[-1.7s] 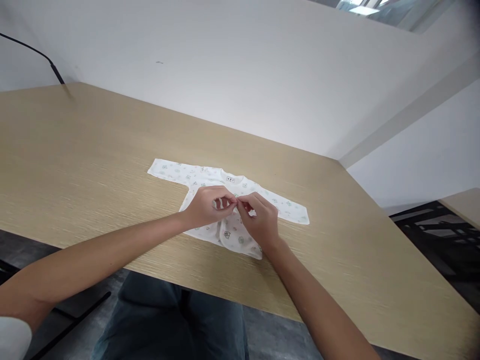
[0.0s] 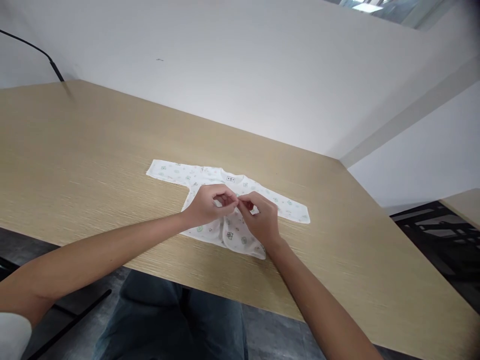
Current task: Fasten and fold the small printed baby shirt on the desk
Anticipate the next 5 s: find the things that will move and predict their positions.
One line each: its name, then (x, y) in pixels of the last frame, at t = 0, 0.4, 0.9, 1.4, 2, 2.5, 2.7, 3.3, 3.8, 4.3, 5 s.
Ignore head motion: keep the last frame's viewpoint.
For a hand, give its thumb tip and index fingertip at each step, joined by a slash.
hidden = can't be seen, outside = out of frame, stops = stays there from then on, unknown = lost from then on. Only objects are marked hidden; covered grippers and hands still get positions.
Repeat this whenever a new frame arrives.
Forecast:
left hand: (237, 205)/(237, 204) (235, 204)/(237, 204) (233, 204)/(234, 206) (243, 208)/(246, 201) (232, 190)/(227, 192) (224, 209)/(222, 209) (222, 210)/(224, 212) (224, 215)/(225, 217) stops
right hand: (241, 200)/(239, 206) (240, 200)/(239, 205) (238, 201)/(237, 206) (238, 198)/(237, 203) (248, 197)/(250, 197) (230, 212)/(229, 212) (230, 214)/(227, 215) (230, 216)/(229, 217) (231, 215)/(233, 219) (230, 216)/(233, 218) (232, 220)/(231, 220)

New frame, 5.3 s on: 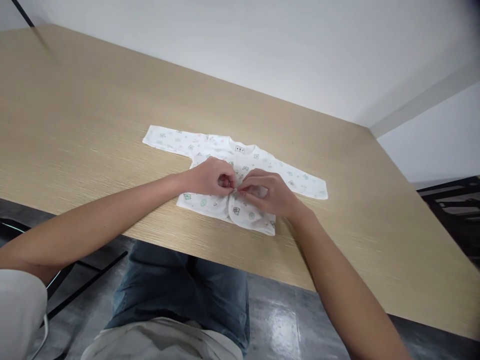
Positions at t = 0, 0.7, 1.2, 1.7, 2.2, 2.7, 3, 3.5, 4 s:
left hand: (228, 188)/(232, 190) (232, 189)/(236, 191) (232, 189)/(234, 189) (233, 188)/(234, 189) (232, 188)/(231, 189) (228, 182)/(230, 186) (229, 178)/(238, 178) (229, 178)/(229, 184) (234, 181)/(225, 186)
right hand: (242, 195)/(239, 194) (241, 192)/(241, 198) (241, 192)/(239, 196) (241, 189)/(242, 197) (240, 191)/(240, 195) (240, 189)/(235, 191) (243, 186)/(238, 189) stops

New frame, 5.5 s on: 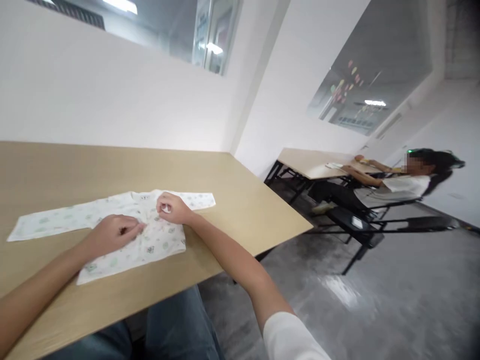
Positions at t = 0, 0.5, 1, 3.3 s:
left hand: (142, 228)/(125, 238) (111, 205)/(88, 216) unknown
right hand: (161, 212)/(160, 212) (162, 202)/(165, 203) (183, 185)/(188, 197) (186, 187)/(193, 195)

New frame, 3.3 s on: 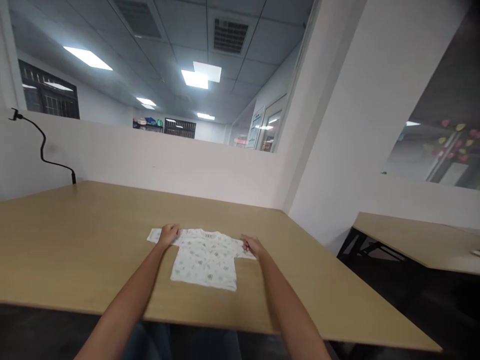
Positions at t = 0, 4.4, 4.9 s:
left hand: (179, 227)/(177, 235) (203, 240)/(204, 232) (180, 235)/(181, 234)
right hand: (242, 234)/(247, 243) (237, 243)/(238, 248) (239, 240)/(241, 245)

